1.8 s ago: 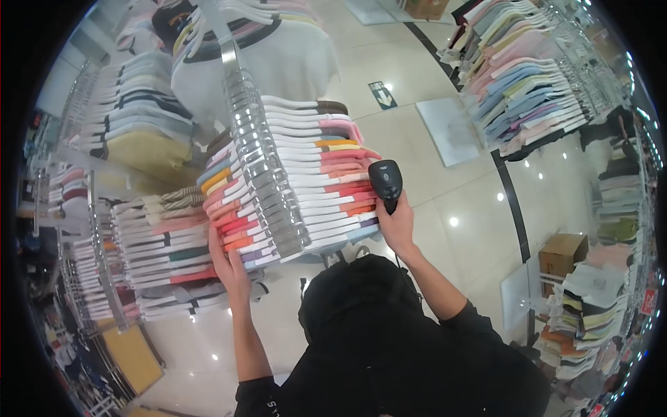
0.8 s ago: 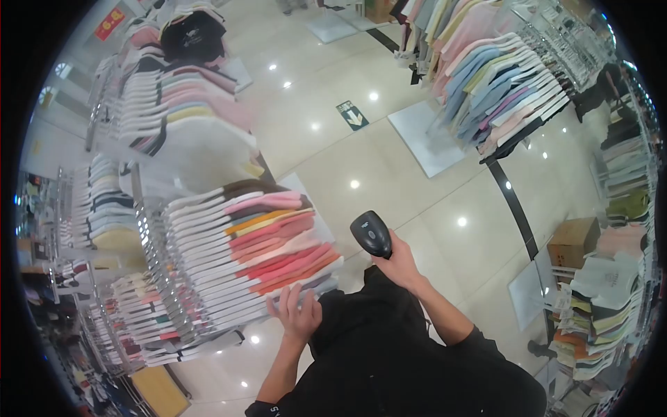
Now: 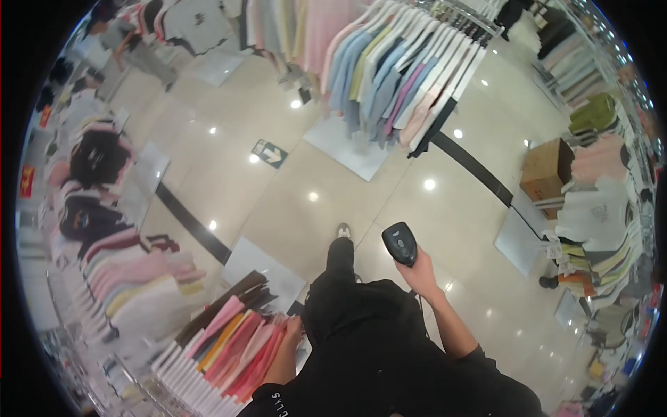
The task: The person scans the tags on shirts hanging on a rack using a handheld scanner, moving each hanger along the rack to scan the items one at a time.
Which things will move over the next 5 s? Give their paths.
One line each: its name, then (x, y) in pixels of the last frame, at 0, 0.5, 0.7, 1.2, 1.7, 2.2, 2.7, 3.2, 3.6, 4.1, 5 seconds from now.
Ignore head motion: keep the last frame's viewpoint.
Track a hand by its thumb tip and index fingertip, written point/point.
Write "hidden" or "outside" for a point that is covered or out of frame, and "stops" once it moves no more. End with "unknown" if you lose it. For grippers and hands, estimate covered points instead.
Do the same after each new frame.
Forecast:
black handheld barcode scanner: (400, 244) (455, 166) (468, 139) (494, 102) (506, 83) (499, 67) (488, 51) (482, 50) (483, 48) (482, 47) (479, 40)
left hand: (304, 313)/(307, 315) (331, 149)/(330, 149) (406, 104)/(403, 95) (450, 92)/(442, 75) (449, 94)/(443, 78) (469, 84)/(459, 59) (469, 82)/(453, 62) (450, 52)/(435, 39) (447, 48)/(430, 36) (446, 47)/(437, 41) (435, 40)/(427, 41)
right hand: (399, 259)/(401, 244) (442, 174)/(446, 171) (457, 145)/(459, 147) (490, 108)/(490, 107) (500, 85)/(499, 89) (492, 71)/(493, 67) (490, 58)/(478, 44) (483, 60)/(476, 51) (481, 60)/(477, 53) (481, 60)/(473, 49) (477, 51)/(471, 44)

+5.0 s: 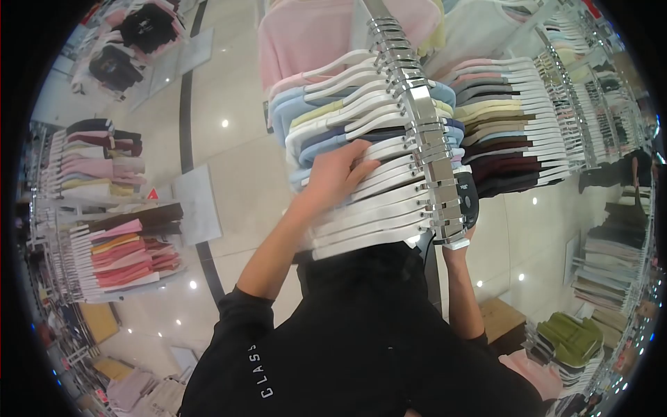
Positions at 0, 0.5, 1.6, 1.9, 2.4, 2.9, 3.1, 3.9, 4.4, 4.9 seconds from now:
bunch of pastel shirts on white hangers: (370, 146) (369, 148) (372, 153) (372, 151) (373, 156) (372, 157) (372, 157) (373, 158) (373, 161) (376, 166)
left hand: (372, 160)/(368, 151) (354, 135)/(355, 114) (367, 126)/(359, 101) (376, 111)/(363, 90) (370, 128)/(369, 120) (366, 101)/(355, 85) (368, 103)/(358, 94) (350, 92)/(347, 78) (329, 69)/(321, 58) (333, 114)/(337, 101)

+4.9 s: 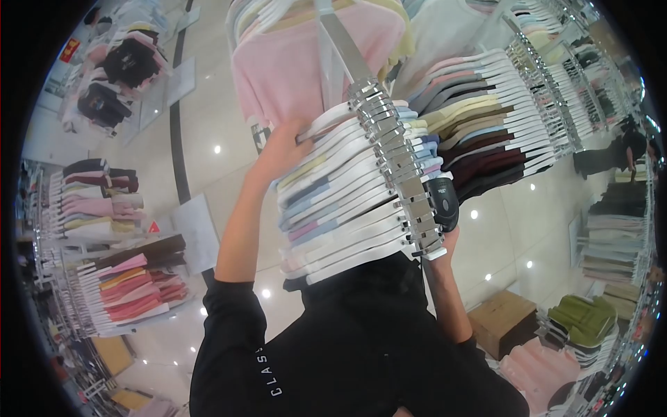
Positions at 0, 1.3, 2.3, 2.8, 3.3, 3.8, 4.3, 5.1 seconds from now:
black handheld barcode scanner: (443, 203) (441, 210) (469, 204) (471, 223) (478, 236) (477, 253) (475, 268) (461, 256)
black printed T-shirt on white hanger: (354, 261) (354, 261) (388, 243) (378, 250) (361, 250) (359, 237) (359, 237) (393, 241)
bunch of pastel shirts on white hangers: (360, 182) (366, 178) (309, 226) stops
left hand: (309, 140)/(311, 127) (339, 110)/(342, 115) (320, 278)/(307, 266) (283, 277)/(282, 269) (266, 273)/(269, 267) (348, 272)/(349, 271) (406, 225)/(396, 230) (431, 262)/(434, 260)
right hand: (425, 219)/(428, 208) (424, 223)/(429, 212) (456, 214)/(458, 208) (455, 233)/(456, 229) (463, 239)/(465, 238) (463, 260)/(465, 254) (466, 277)/(464, 270) (455, 266)/(453, 262)

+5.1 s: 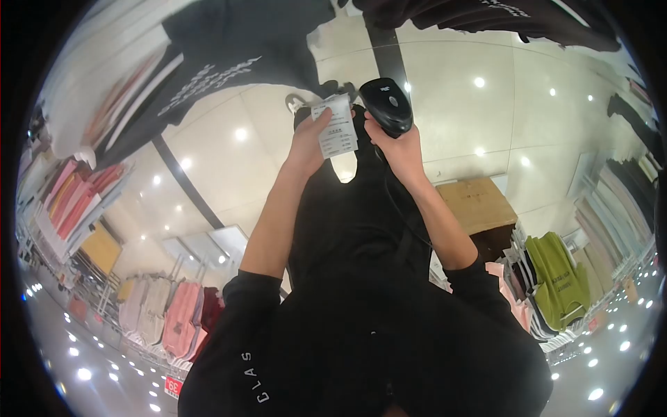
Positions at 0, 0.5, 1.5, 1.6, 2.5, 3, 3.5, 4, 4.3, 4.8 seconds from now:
black handheld barcode scanner: (387, 107) (374, 119) (374, 124) (374, 126) (384, 128) (381, 130) (381, 125) (380, 132) (418, 124) (358, 152)
black printed T-shirt on white hanger: (219, 73) (226, 80) (225, 76) (226, 74) (224, 79) (226, 83) (223, 85) (226, 86) (226, 81) (221, 79)
left hand: (328, 109)/(343, 105) (334, 124)/(347, 121) (322, 114)/(345, 110) (316, 117)/(340, 108) (303, 132)/(322, 107) (322, 127)/(324, 109) (332, 126)/(327, 124) (331, 126)/(344, 123) (315, 116)/(326, 120) (318, 115)/(327, 118)
right hand: (367, 124)/(369, 116) (355, 140)/(357, 129) (357, 145)/(357, 134) (358, 146)/(358, 137) (378, 132)/(371, 130) (376, 135)/(368, 136) (363, 154)/(364, 136) (359, 159)/(358, 139) (401, 133)/(399, 135) (362, 174)/(368, 174)

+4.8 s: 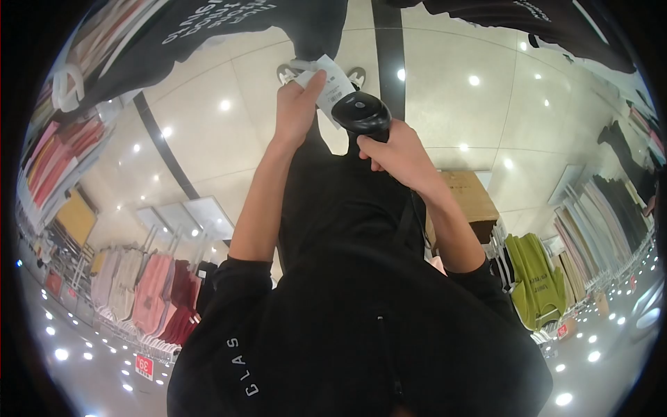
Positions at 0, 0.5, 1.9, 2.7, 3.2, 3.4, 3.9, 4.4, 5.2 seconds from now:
black handheld barcode scanner: (362, 116) (356, 117) (224, 117) (79, 141) (109, 136) (97, 117) (99, 52) (139, 33) (138, 20)
black printed T-shirt on white hanger: (224, 23) (225, 24) (159, 25) (128, 50) outside hidden hidden hidden hidden
left hand: (321, 74)/(329, 80) (318, 72)/(329, 77) (274, 132)/(272, 89) (100, 141)/(94, 113) (136, 153)/(116, 107) (131, 141)/(113, 91) unknown
right hand: (364, 139)/(368, 142) (355, 139)/(360, 139) (287, 176)/(253, 114) (138, 22)/outside unknown

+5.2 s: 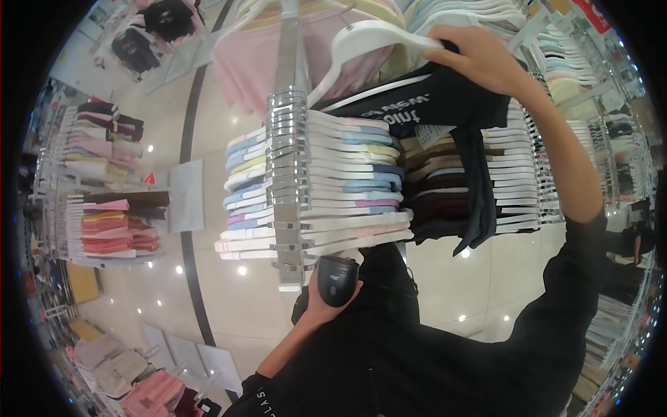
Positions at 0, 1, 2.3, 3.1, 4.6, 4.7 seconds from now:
black printed T-shirt on white hanger: (417, 106) (396, 108) outside (472, 44) (373, 125) (357, 118)

